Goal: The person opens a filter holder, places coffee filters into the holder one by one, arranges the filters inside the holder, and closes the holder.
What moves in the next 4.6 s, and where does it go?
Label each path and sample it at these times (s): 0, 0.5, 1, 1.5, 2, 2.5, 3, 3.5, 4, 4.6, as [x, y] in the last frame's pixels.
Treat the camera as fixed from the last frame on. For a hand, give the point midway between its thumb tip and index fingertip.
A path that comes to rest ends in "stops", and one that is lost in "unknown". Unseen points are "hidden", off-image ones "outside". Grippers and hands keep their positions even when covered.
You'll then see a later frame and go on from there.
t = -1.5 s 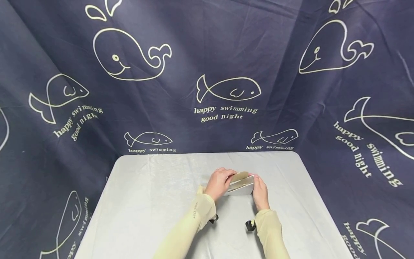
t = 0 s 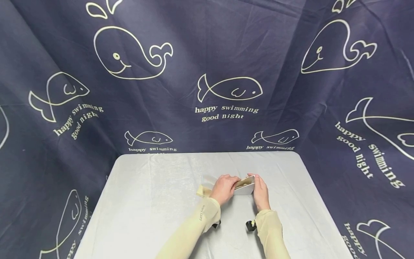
brown paper coffee filter: [204, 191] [204, 191] [204, 191] [204, 191] [204, 191] [204, 191] [207, 196] [199, 190] [188, 178] [187, 176]
left hand: [243, 183] [243, 187] [244, 188] [237, 181] [199, 178] [203, 193] [204, 194] [197, 188] [183, 180] [184, 177]

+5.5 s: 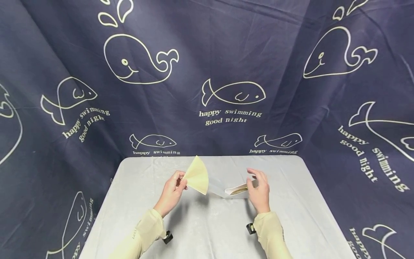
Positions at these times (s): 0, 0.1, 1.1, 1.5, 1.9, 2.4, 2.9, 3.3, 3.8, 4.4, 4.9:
brown paper coffee filter: [197, 176] [199, 177] [208, 181] [207, 189] [207, 187] [207, 183] [206, 193] [208, 192] [210, 186] [210, 187] [207, 185]
left hand: [192, 180] [193, 180] [201, 178] [205, 179] [204, 182] [206, 179] [210, 185] [210, 186] [211, 182] stops
right hand: [251, 175] [240, 174] [216, 183] [215, 191] [214, 189] [217, 191] [217, 199] [217, 192] [219, 192] [220, 192] [224, 184]

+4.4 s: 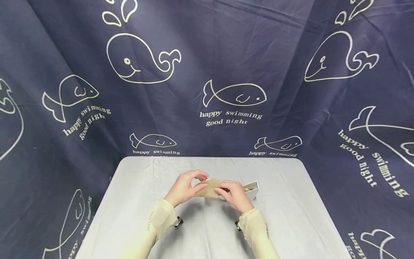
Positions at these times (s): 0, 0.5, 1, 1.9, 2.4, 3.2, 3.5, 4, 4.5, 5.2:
white filter holder with translucent lid: [249, 191] [249, 191] [249, 191] [234, 192] [235, 192] [239, 190] [239, 190] [239, 191] [234, 192] [234, 191]
brown paper coffee filter: [210, 188] [208, 186] [211, 183] [224, 183] [235, 186] [239, 188] [240, 188] hidden hidden hidden
left hand: [211, 182] [210, 183] [214, 179] [227, 179] [237, 182] [241, 188] [241, 190] [239, 187] [202, 179] [208, 192]
right hand: [220, 193] [223, 185] [258, 175] [250, 179] stops

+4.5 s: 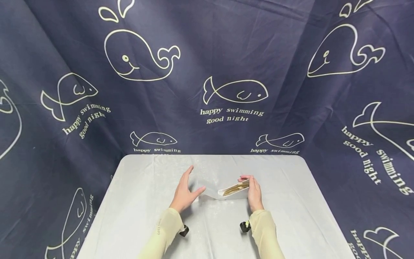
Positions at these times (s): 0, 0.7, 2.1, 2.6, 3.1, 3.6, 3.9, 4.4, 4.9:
white filter holder with translucent lid: [235, 191] [235, 191] [240, 190] [242, 189] [238, 190] [232, 190] [221, 188] [213, 189] [212, 188]
left hand: [203, 177] [209, 190] [238, 184] [244, 185] [236, 189] [226, 192] [216, 191] [207, 191] [207, 192]
right hand: [251, 177] [251, 177] [254, 175] [254, 174] [250, 174] [248, 175] [236, 175] [228, 175] [228, 175]

